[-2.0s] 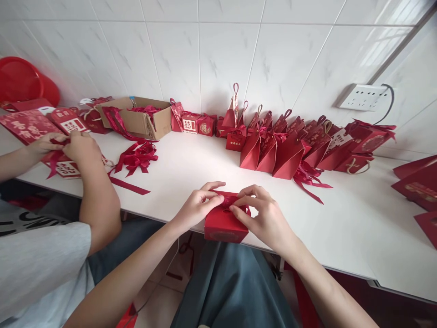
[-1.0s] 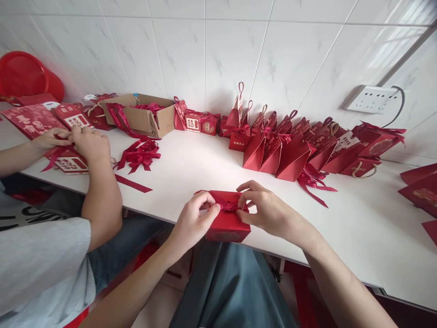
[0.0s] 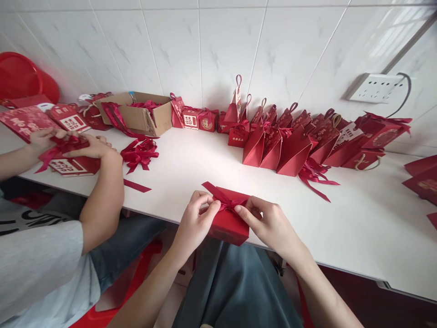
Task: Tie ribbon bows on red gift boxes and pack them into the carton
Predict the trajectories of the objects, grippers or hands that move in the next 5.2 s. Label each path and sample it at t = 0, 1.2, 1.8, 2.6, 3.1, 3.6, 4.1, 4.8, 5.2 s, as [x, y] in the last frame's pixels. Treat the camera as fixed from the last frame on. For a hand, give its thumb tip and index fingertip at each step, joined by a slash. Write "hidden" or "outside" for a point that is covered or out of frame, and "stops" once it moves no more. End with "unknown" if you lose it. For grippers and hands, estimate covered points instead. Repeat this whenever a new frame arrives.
left hand: [217, 200]/[211, 212] [212, 208]/[209, 216] [205, 218]/[226, 213] [208, 218]/[227, 212] [207, 218]/[226, 205] [213, 209]/[227, 195] [214, 207]/[227, 193] stops
right hand: [236, 206]/[251, 221] [214, 192]/[219, 190] [207, 183]/[213, 188] [235, 192]/[239, 201] [226, 183]/[233, 188] [234, 214]/[242, 218] [230, 209]/[237, 220] [237, 214]/[243, 215] [245, 202]/[246, 206]

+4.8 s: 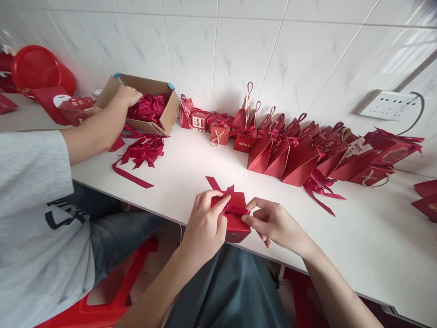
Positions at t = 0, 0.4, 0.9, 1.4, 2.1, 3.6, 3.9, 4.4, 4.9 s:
red gift box with ribbon bow: [234, 217] [235, 215] [228, 215] [227, 216] [231, 216] [225, 200] [239, 208] stops
left hand: [218, 210]/[233, 196] [219, 207]/[233, 194] [218, 211]/[202, 225] [209, 210]/[200, 225] [211, 209]/[200, 221] [218, 202]/[205, 183] [226, 207]/[218, 179] [236, 196]/[238, 193] [229, 192]/[226, 179]
right hand: [241, 219]/[247, 221] [250, 207]/[250, 211] [238, 210]/[260, 228] [240, 211]/[258, 229] [248, 208]/[262, 222] [243, 220]/[238, 241] [229, 226]/[223, 246] [220, 229]/[206, 246] [274, 189]/[273, 209]

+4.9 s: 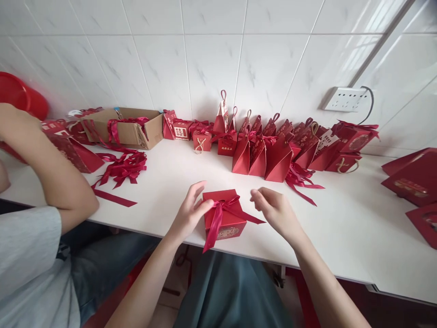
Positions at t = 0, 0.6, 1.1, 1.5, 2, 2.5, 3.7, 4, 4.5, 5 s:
red gift box with ribbon bow: [223, 214] [222, 216] [222, 216] [223, 218] [223, 218] [223, 218] [224, 218] [223, 219] [229, 214] [262, 220]
left hand: [211, 199]/[209, 187] [199, 206]/[201, 199] [210, 211]/[207, 214] [211, 211]/[207, 218] [211, 197]/[208, 207] [197, 200]/[196, 202] [203, 204]/[201, 204] [195, 199]/[190, 221] [205, 204]/[203, 216] [280, 262]/[280, 266]
right hand: [251, 190]/[255, 210] [236, 196]/[238, 197] [225, 235]/[226, 191] [225, 235]/[226, 192] [227, 236]/[227, 192] [228, 235]/[227, 193] [229, 237]/[228, 192] [228, 236]/[228, 194] [232, 236]/[253, 188] [257, 236]/[316, 203]

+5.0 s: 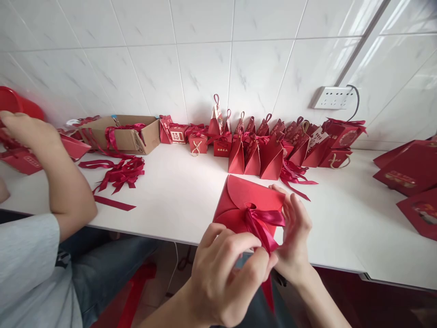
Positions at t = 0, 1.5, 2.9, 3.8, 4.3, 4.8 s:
red gift box with ribbon bow: [251, 214] outside hidden outside hidden hidden
left hand: [265, 250]/[266, 254] [406, 291]/[403, 297] unknown

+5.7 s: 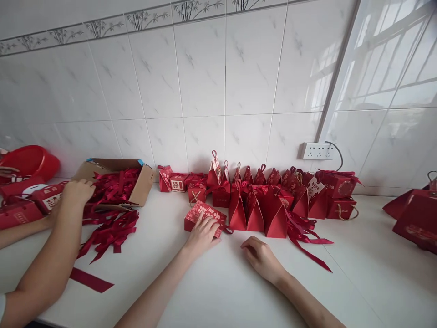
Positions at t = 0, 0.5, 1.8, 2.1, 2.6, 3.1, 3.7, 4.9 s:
red floral gift bag with loop handle: [205, 220] [211, 230] [246, 260] [246, 261] [247, 262] [248, 263] [249, 264] [258, 241]
left hand: [220, 233]/[221, 231] [190, 207]/[192, 210] [242, 241]/[250, 235] [243, 241]/[251, 236] [243, 242]/[250, 235] [245, 240]/[244, 227] [245, 241]/[241, 243] [245, 247]/[235, 221]
right hand: [247, 248]/[241, 252] [251, 234]/[246, 233] [248, 246]/[257, 234] [250, 245]/[259, 235] [250, 242]/[250, 244] [253, 242]/[248, 245] [251, 244]/[250, 247] [274, 227]/[271, 226]

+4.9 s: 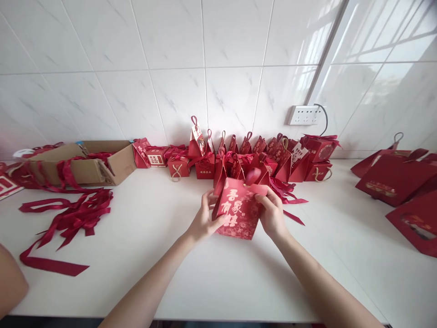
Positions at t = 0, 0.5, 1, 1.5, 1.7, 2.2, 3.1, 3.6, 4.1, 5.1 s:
red floral gift bag with loop handle: [240, 210] [243, 204] [232, 200] [231, 196] [231, 204] [232, 197] [228, 202] hidden hidden hidden
left hand: [227, 216]/[217, 192] [230, 222]/[216, 191] [216, 199]/[211, 192] [214, 198]/[212, 188] [209, 191]/[220, 196] [207, 188]/[211, 195] [196, 192]/[207, 192] unknown
right hand: [256, 194]/[254, 193] [264, 189]/[259, 183] [249, 189]/[245, 196] [257, 188]/[252, 198] [254, 190]/[253, 208] [253, 194]/[258, 206] [253, 198]/[257, 206] unknown

